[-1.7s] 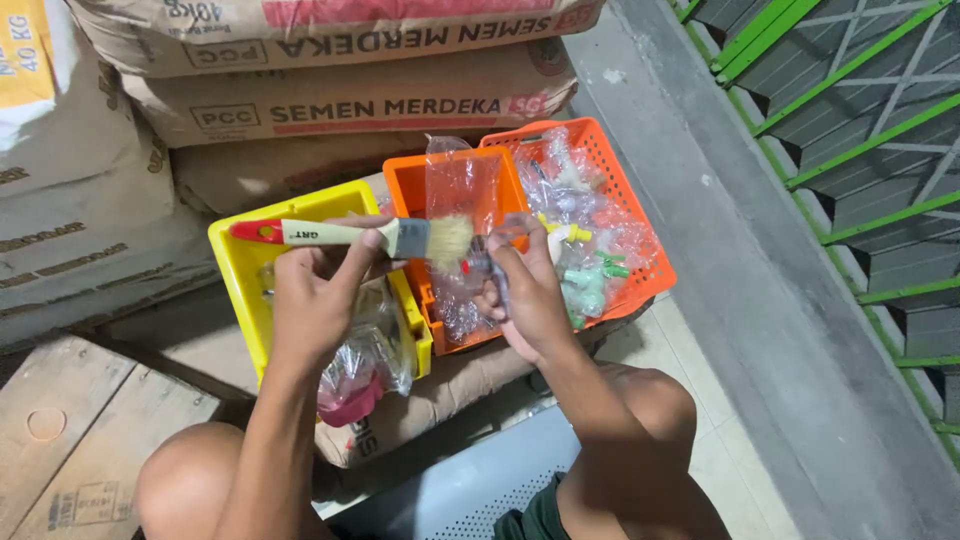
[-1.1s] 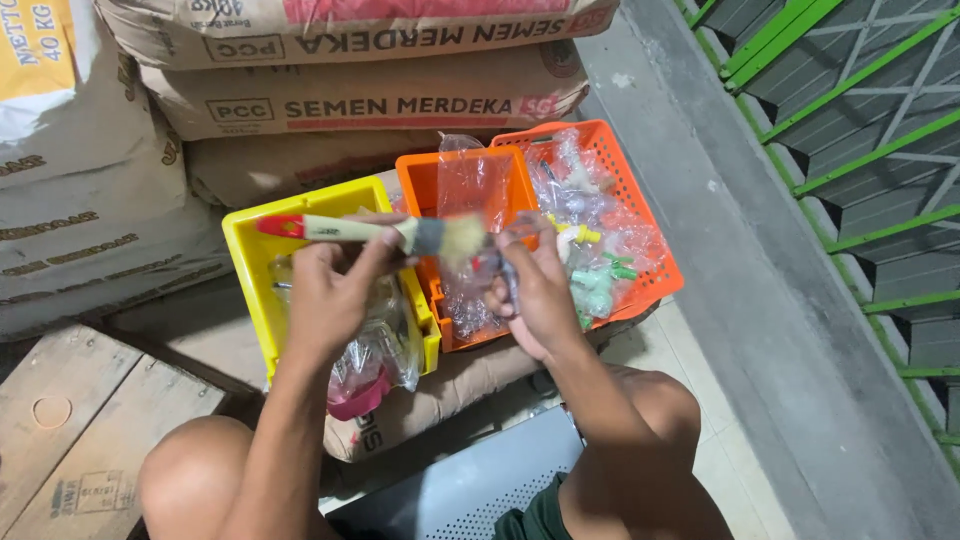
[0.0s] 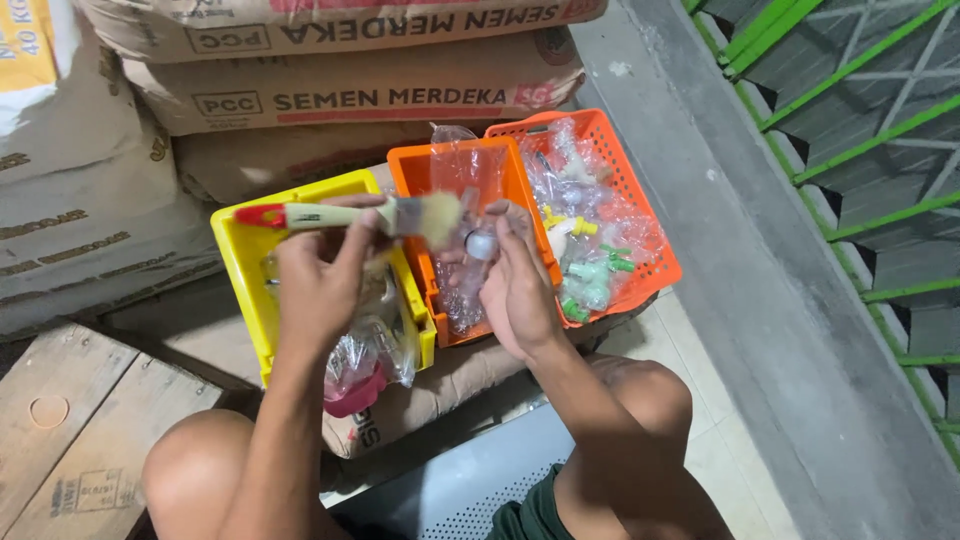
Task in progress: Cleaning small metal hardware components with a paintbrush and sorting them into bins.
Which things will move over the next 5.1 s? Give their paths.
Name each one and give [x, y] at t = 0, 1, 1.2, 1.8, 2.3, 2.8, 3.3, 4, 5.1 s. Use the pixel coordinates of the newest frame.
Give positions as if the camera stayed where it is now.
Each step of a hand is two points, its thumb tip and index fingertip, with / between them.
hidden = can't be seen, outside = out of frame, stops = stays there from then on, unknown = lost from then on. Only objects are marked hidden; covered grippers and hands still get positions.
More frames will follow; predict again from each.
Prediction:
cream paintbrush with red tip: [353, 218] [284, 199] [229, 199] [238, 207] [398, 250] [381, 244] [344, 225] [430, 220] [425, 216]
clear plastic faucet: [478, 247] [484, 251] [522, 260] [641, 412] [510, 256] [486, 265] [481, 269] [484, 246] [478, 248]
left hand: [372, 222]/[382, 211] [301, 189]/[317, 175] [232, 184]/[245, 168] [261, 191]/[268, 183] [421, 255]/[435, 244] [410, 247]/[425, 231] [367, 225]/[377, 220] [444, 243]/[449, 227] [419, 237]/[462, 212]
right hand: [505, 221]/[489, 209] [468, 256]/[459, 229] [497, 315]/[500, 239] [663, 415]/[594, 376] [545, 231]/[506, 209] [521, 232]/[471, 219] [507, 231]/[462, 228] [452, 275]/[457, 232] [448, 262]/[451, 225]

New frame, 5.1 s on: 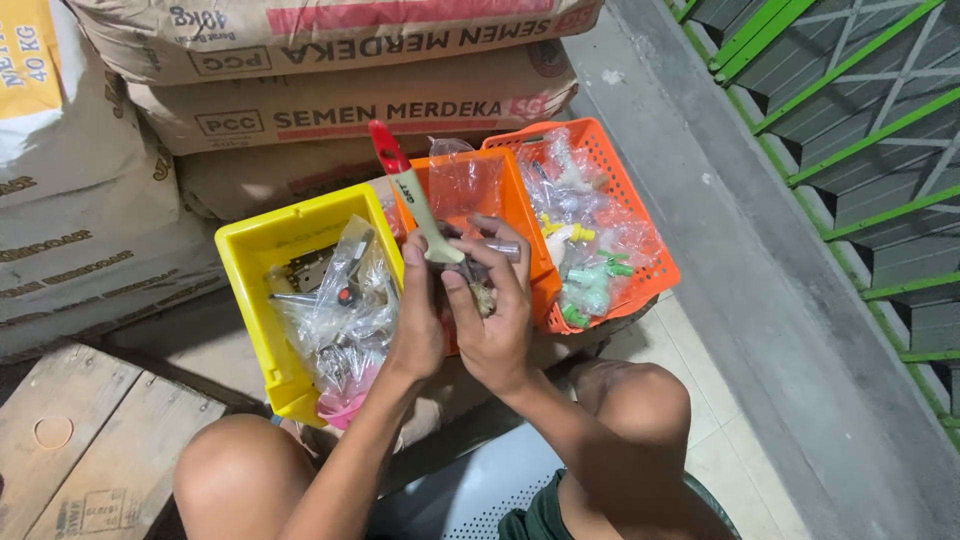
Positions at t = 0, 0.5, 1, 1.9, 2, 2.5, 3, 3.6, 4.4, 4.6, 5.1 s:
cream paintbrush with red tip: [427, 225] [517, 211] [573, 227] [584, 284] [580, 288] [559, 284] [557, 291] [543, 312] [562, 273] [554, 271] [575, 268]
clear plastic faucet: [480, 255] [428, 247] [445, 272] [440, 257] [434, 252] [423, 245] [411, 250] [380, 243] [421, 276] [418, 282] [425, 282]
left hand: [422, 246]/[464, 220] [412, 210]/[419, 214] [436, 223]/[493, 220] [419, 225]/[453, 217] [413, 221]/[437, 214] [412, 218]/[422, 204] [356, 210]/[412, 197] [306, 220]/[368, 202] [408, 226]/[455, 205] [411, 238]/[457, 192] [418, 238]/[439, 195]
right hand: [451, 269]/[453, 233] [523, 259]/[522, 237] [525, 247]/[536, 215] [549, 268]/[527, 238] [530, 272]/[510, 253] [530, 276]/[507, 241] [509, 282]/[486, 258] [486, 302]/[463, 279] [528, 258]/[508, 236] [529, 260]/[510, 233] [531, 254]/[520, 223]

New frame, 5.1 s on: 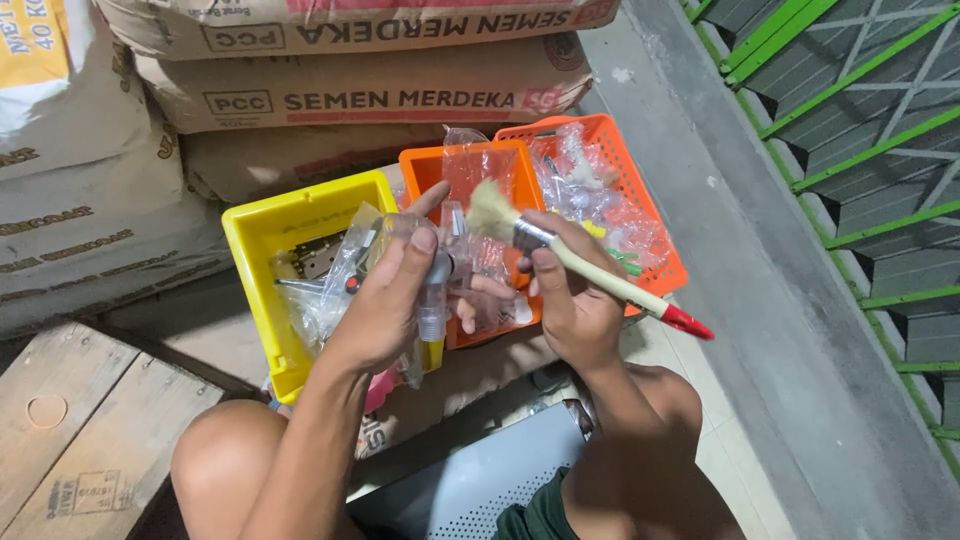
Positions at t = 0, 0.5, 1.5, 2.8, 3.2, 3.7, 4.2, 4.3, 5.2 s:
cream paintbrush with red tip: [585, 267] [572, 274] [581, 277] [572, 288] [595, 322] [653, 314] [596, 317] [619, 316] [674, 357]
clear plastic faucet: [432, 276] [433, 252] [425, 255] [438, 230] [445, 244] [450, 300] [424, 257] [416, 252] [498, 286]
left hand: [427, 231]/[447, 188] [464, 235]/[471, 255] [392, 213]/[443, 254] [440, 222]/[450, 209] [455, 276]/[449, 214] [466, 334]/[467, 282] [437, 274]/[433, 238] [417, 262]/[421, 228] [470, 242]/[492, 269]
right hand: [541, 252]/[530, 220] [522, 259]/[510, 230] [542, 264]/[522, 231] [540, 275]/[531, 226] [553, 309]/[529, 262] [604, 289]/[587, 234] [558, 302]/[538, 249] [583, 300]/[566, 242] [634, 339]/[604, 289]

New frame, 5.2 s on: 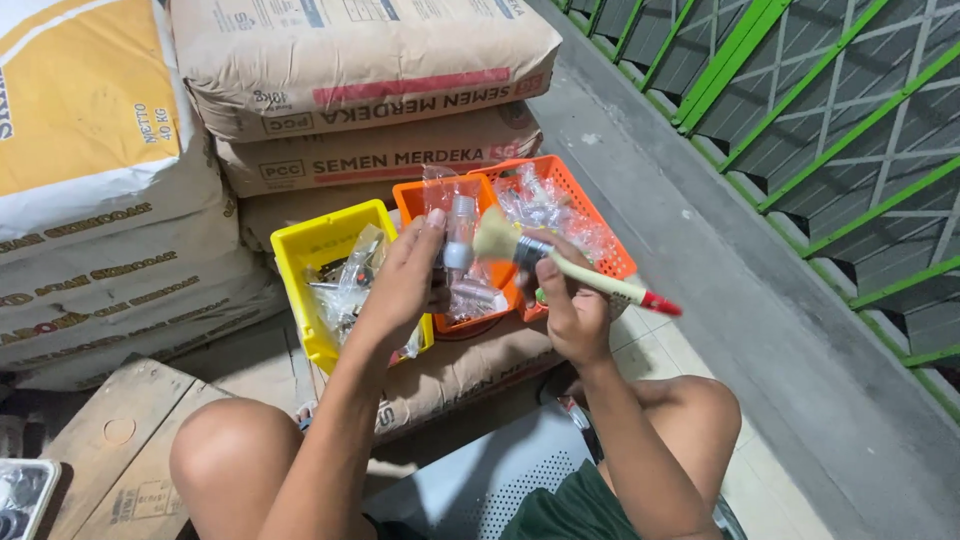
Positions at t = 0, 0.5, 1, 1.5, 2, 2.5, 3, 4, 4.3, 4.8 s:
cream paintbrush with red tip: [576, 272] [586, 273] [585, 279] [595, 277] [564, 279] [529, 291] [558, 282] [515, 273] [464, 229] [435, 217]
clear plastic faucet: [458, 247] [469, 261] [454, 259] [426, 240] [412, 238] [435, 244] [422, 245] [408, 249] [425, 270] [427, 247]
left hand: [431, 212]/[454, 240] [455, 222]/[464, 255] [438, 223]/[449, 244] [397, 208]/[424, 229] [374, 214]/[401, 231] [413, 223]/[438, 237] [390, 213]/[418, 232] [383, 222]/[402, 234] [397, 237]/[414, 258] [411, 233]/[413, 250]
right hand: [545, 260]/[523, 233] [549, 262]/[532, 236] [528, 274]/[513, 267] [562, 261]/[544, 249] [547, 263]/[527, 249] [503, 282]/[494, 264] [535, 265]/[515, 253] [525, 271]/[504, 246] [483, 261]/[473, 237] [450, 276]/[445, 263]

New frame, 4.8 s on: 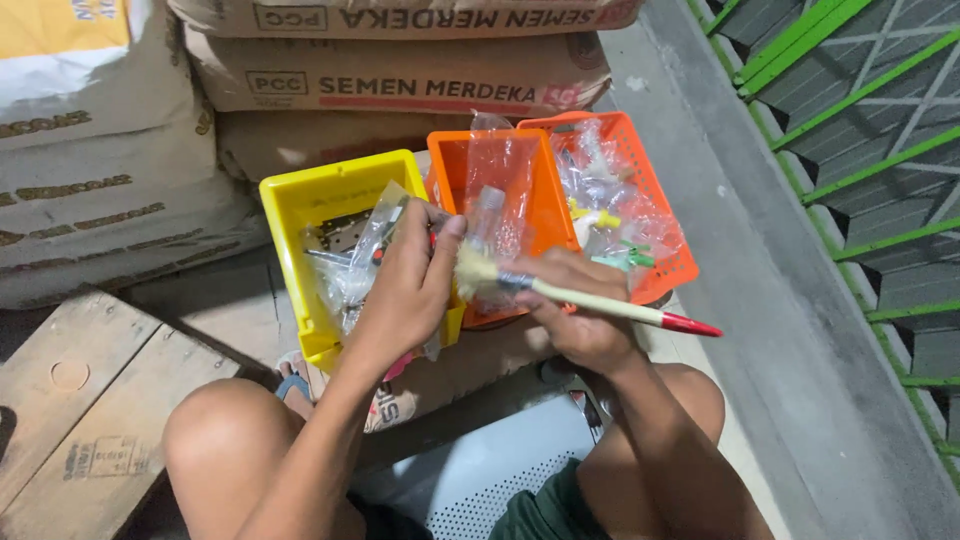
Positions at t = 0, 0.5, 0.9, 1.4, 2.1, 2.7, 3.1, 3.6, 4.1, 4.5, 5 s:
cream paintbrush with red tip: [585, 300] [605, 271] [617, 214] [534, 218] [526, 184] stops
clear plastic faucet: [475, 240] [484, 243] [513, 265] [433, 208] [412, 205] [423, 202] [484, 213] [500, 215] [593, 184] [601, 176] [586, 262]
clear plastic bag: [498, 187] [498, 187] [498, 187] [498, 187] [501, 200] [577, 200] [540, 209] [490, 265] [547, 202] [520, 225] [500, 237]
left hand: [459, 220]/[455, 237] [460, 229]/[464, 245] [500, 254]/[497, 262] [389, 192]/[418, 190] [374, 186]/[389, 177] [407, 200]/[403, 171] [465, 212]/[471, 183] [497, 225]/[472, 178] [534, 293]/[516, 202] [465, 216]/[459, 215] [467, 225]/[457, 226]
right hand: [507, 292]/[503, 272] [523, 298]/[501, 274] [609, 227]/[568, 249] [526, 233]/[541, 194] [493, 216]/[539, 158] [653, 184]/[666, 179] [563, 202]/[594, 172] [549, 214]/[487, 202] [583, 190]/[577, 189] [589, 190]/[597, 173] [553, 298]/[576, 248]

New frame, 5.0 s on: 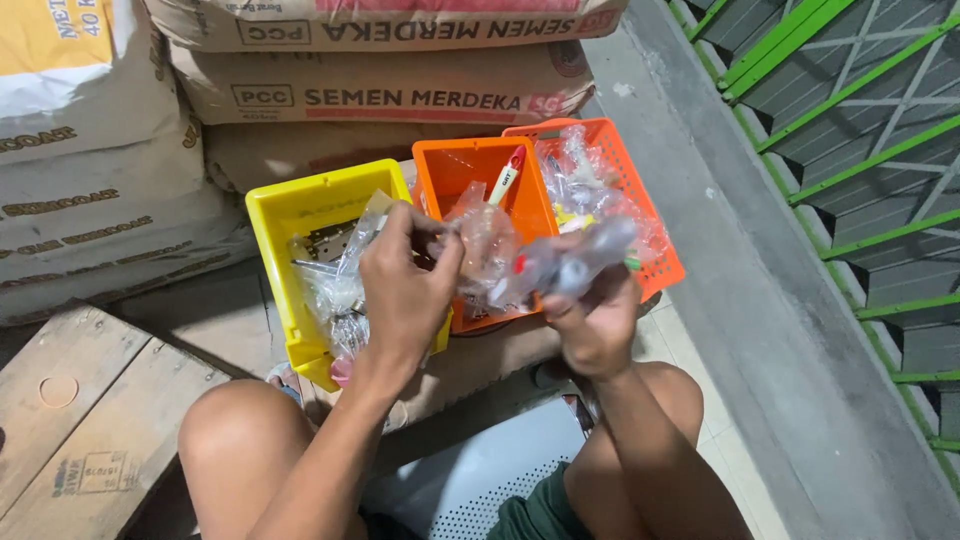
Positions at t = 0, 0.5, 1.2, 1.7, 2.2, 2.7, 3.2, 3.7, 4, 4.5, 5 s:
clear plastic faucet: [567, 267] [596, 261] [535, 269] [524, 271] [528, 263] [517, 249] [508, 232] [509, 241] [515, 243] [500, 281] [517, 302]
clear plastic bag: [483, 245] [501, 248] [487, 246] [485, 242] [484, 246] [487, 244] [511, 239] [515, 241] [518, 248] [517, 258] [531, 277]
left hand: [450, 232]/[440, 234] [494, 260]/[485, 254] [463, 225]/[474, 258] [491, 251]/[493, 274] [520, 256]/[506, 256] [507, 239]/[508, 232] [485, 228]/[483, 224] [479, 224]/[477, 221] [485, 230]/[486, 226] [483, 230]/[486, 224] [530, 267]/[499, 197]
right hand: [535, 303]/[557, 253] [569, 277]/[632, 230] [530, 292]/[560, 254] [519, 284]/[507, 246] [527, 283]/[519, 235] [522, 270]/[509, 225] [559, 237]/[547, 243] [562, 214]/[560, 218] [565, 222]/[560, 233] [591, 211]/[583, 229] [535, 235]/[527, 223]

